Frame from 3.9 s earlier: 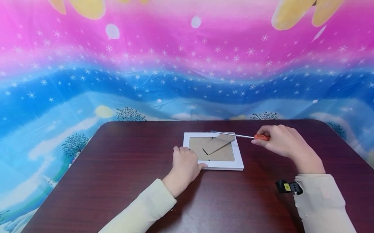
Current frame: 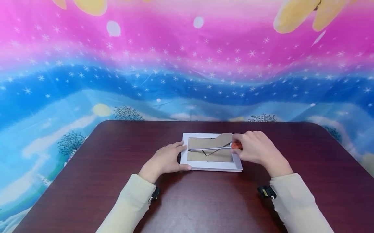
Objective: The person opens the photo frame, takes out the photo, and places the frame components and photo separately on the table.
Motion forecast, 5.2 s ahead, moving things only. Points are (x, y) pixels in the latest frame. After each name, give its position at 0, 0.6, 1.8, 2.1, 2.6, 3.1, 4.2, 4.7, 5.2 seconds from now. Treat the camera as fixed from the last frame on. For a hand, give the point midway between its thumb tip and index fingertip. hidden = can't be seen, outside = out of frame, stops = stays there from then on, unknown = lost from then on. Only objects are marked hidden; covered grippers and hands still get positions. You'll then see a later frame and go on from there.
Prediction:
screwdriver with orange and black handle: (231, 147) (225, 139) (199, 137) (199, 137) (209, 132) (218, 133) (224, 132) (219, 132) (209, 132)
right hand: (237, 150) (235, 141) (207, 132) (207, 132) (219, 128) (227, 132) (229, 135) (229, 129) (220, 127)

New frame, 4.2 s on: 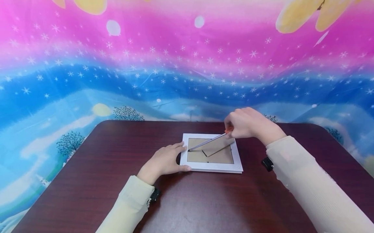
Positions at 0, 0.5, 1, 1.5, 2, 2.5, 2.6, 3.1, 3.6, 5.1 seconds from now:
white photo frame with cardboard back: (211, 153) (211, 153) (210, 153) (210, 153) (203, 156) (198, 160) (199, 158) (211, 153) stops
screwdriver with orange and black handle: (225, 133) (219, 133) (210, 134) (199, 137) (206, 106) (197, 109) (202, 108) (200, 136) (218, 135) (235, 149)
right hand: (230, 136) (230, 131) (220, 128) (207, 129) (193, 131) (187, 132) (190, 132) (209, 130) (229, 134) (240, 153)

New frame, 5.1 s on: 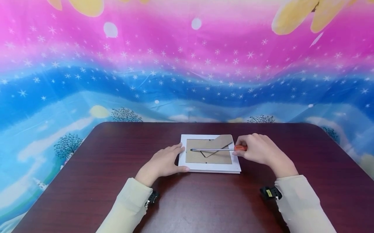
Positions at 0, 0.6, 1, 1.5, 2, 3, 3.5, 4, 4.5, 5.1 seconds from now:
screwdriver with orange and black handle: (233, 150) (240, 145) stops
left hand: (189, 159) (189, 159) (189, 162) (189, 166) (189, 168) (186, 152) (187, 152) (187, 155) (187, 156) (188, 160)
right hand: (238, 153) (245, 149) stops

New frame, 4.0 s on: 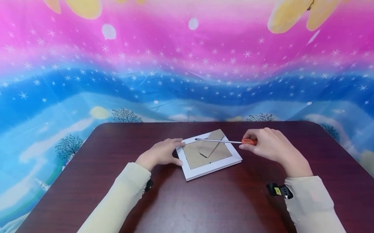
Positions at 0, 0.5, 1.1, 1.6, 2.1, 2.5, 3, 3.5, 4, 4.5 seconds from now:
left hand: (186, 154) (187, 155) (187, 159) (189, 162) (190, 165) (195, 171) (199, 172) (193, 163) (193, 155) (194, 156)

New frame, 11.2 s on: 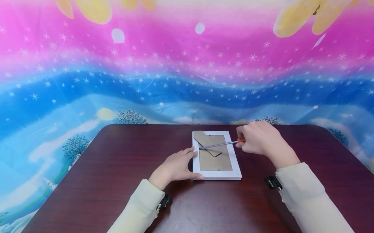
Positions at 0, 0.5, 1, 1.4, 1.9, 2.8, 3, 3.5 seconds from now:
white photo frame with cardboard back: (215, 154) (215, 154) (214, 154) (214, 154) (214, 155) (211, 160) (209, 163) (208, 163)
screwdriver with orange and black handle: (237, 142) (231, 137) (225, 135) (218, 135) (206, 139) (220, 116) (214, 118) (213, 118)
right hand: (244, 144) (241, 136) (236, 132) (228, 132) (214, 134) (206, 136) stops

